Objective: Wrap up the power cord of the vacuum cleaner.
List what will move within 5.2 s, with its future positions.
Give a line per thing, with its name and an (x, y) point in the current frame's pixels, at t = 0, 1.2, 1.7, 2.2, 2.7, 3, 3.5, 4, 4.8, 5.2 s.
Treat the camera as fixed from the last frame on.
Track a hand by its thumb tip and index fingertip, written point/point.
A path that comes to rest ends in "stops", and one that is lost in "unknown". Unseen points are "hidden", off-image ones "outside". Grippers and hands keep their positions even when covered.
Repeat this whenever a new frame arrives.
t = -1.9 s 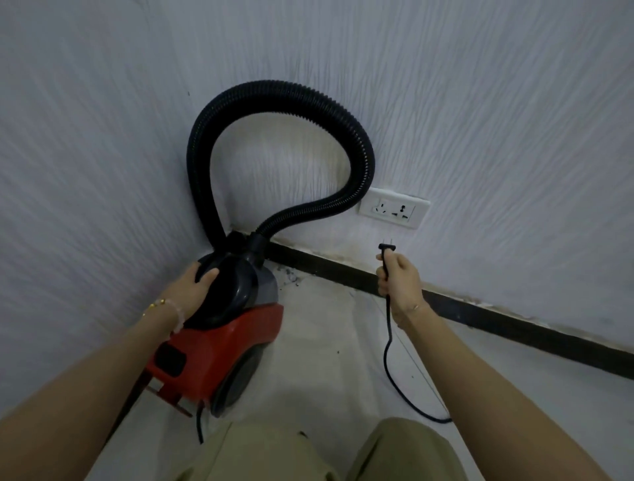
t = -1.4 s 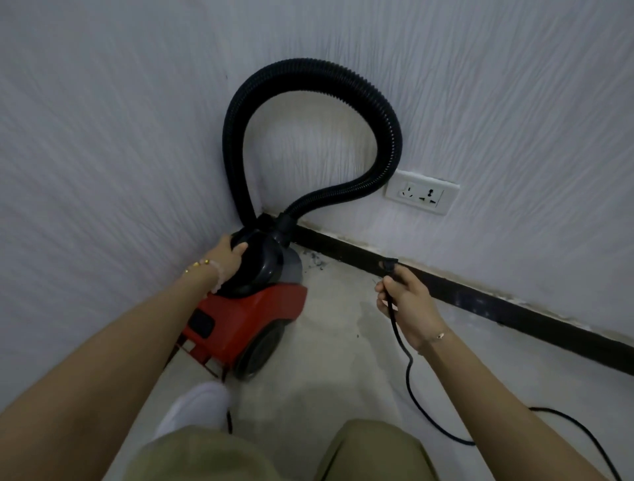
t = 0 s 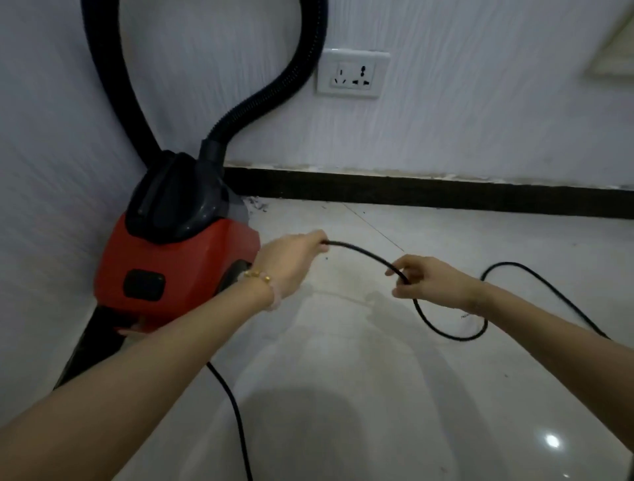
black power cord with plug: (396, 272) (312, 298) (310, 313) (285, 303) (297, 304) (288, 295) (272, 300) (316, 347) (307, 314) (260, 276)
left hand: (330, 241)/(327, 245) (269, 214)/(256, 228) (335, 293)/(336, 290) (307, 259)/(306, 263) (313, 274)/(313, 258) (301, 251)/(297, 262) (269, 249)/(260, 257) (351, 347)/(348, 337) (332, 290)/(336, 281) (239, 216)/(242, 237)
right hand: (386, 289)/(382, 277) (361, 313)/(353, 333) (354, 296)/(352, 297) (395, 298)/(389, 297) (338, 315)/(314, 302) (337, 322)/(315, 306) (376, 336)/(359, 325) (328, 326)/(343, 309) (321, 321)/(303, 334) (364, 354)/(349, 369)

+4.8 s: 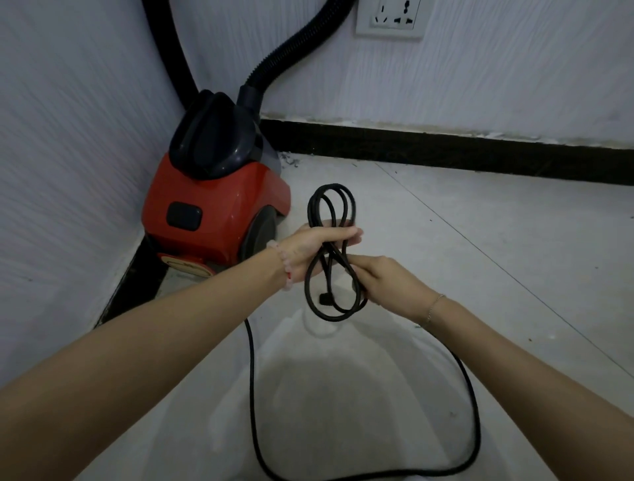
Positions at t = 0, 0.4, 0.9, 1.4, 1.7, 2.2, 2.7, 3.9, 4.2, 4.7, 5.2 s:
black power cord with plug: (332, 254) (289, 215) (329, 278) (314, 251) (320, 247) (311, 243) (322, 253) (383, 266) (394, 252) (428, 249) (362, 315)
left hand: (358, 232)/(362, 225) (272, 155)/(274, 174) (365, 278)/(362, 273) (328, 222)/(332, 219) (328, 230)/(336, 216) (323, 212)/(317, 217) (338, 216)/(329, 220) (367, 247)/(368, 242) (359, 287)/(357, 271) (350, 396)/(356, 382) (319, 264)/(316, 269)
right hand: (345, 261)/(327, 271) (385, 299)/(369, 312) (368, 247)/(365, 251) (406, 256)/(400, 241) (370, 265)/(351, 249) (370, 283)/(356, 287) (383, 322)/(363, 313) (361, 276)/(372, 279) (365, 251)/(385, 261) (401, 233)/(431, 240) (339, 323)/(322, 316)

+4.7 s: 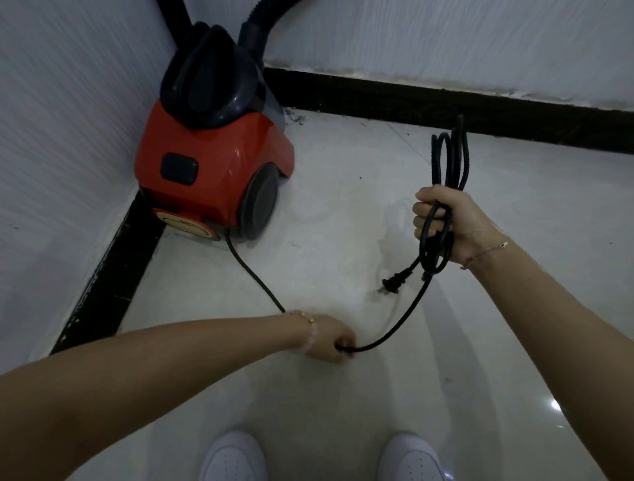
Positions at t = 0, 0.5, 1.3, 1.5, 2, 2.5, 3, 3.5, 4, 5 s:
black power cord with plug: (439, 213) (364, 279) (359, 282) (350, 260) (202, 240) (187, 277) (201, 266) (199, 262) (111, 231) (111, 231)
left hand: (348, 358)/(354, 345) (323, 225)/(319, 230) (312, 228)/(308, 229) (286, 236)/(284, 244) (192, 253)/(201, 220) (177, 247)/(172, 260) (183, 238)/(153, 252) (167, 266)/(170, 269) (19, 304)/(53, 317) (128, 314)/(127, 279)
right hand: (412, 195)/(445, 202) (340, 286)/(323, 278) (331, 261)/(347, 272) (333, 239)/(327, 246) (198, 254)/(194, 239) (207, 289)/(201, 260) (230, 302)/(219, 264) (240, 284)/(222, 263) (282, 293)/(247, 292) (325, 358)/(337, 344)

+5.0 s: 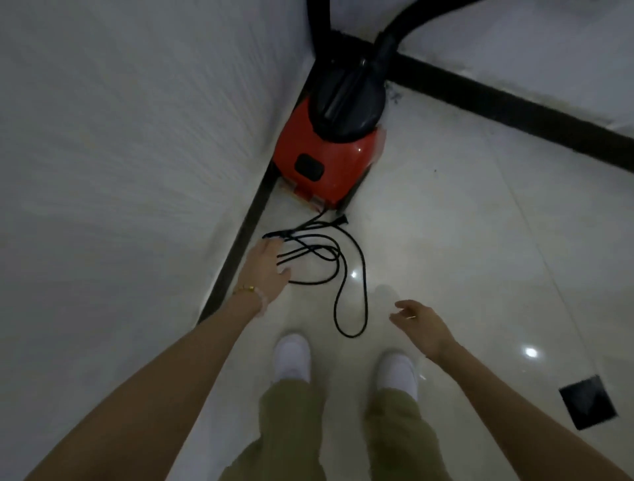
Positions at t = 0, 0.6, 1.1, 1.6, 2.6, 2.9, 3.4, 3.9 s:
black power cord with plug: (322, 256) (311, 253) (304, 257) (296, 242) (301, 230) (297, 228) (298, 226) (303, 220)
left hand: (288, 272)/(281, 247) (309, 247)/(291, 220) (320, 276)/(298, 243) (282, 240)/(283, 227) (288, 241)/(285, 221) (284, 236)/(281, 221) (270, 249)/(279, 224) (282, 229)/(287, 214)
right hand: (391, 320)/(395, 310) (319, 266)/(327, 269) (316, 251)/(315, 247) (325, 239)/(324, 234) (328, 241)/(330, 238) (329, 245)/(330, 243) (335, 237)/(332, 236) (337, 233)/(326, 225)

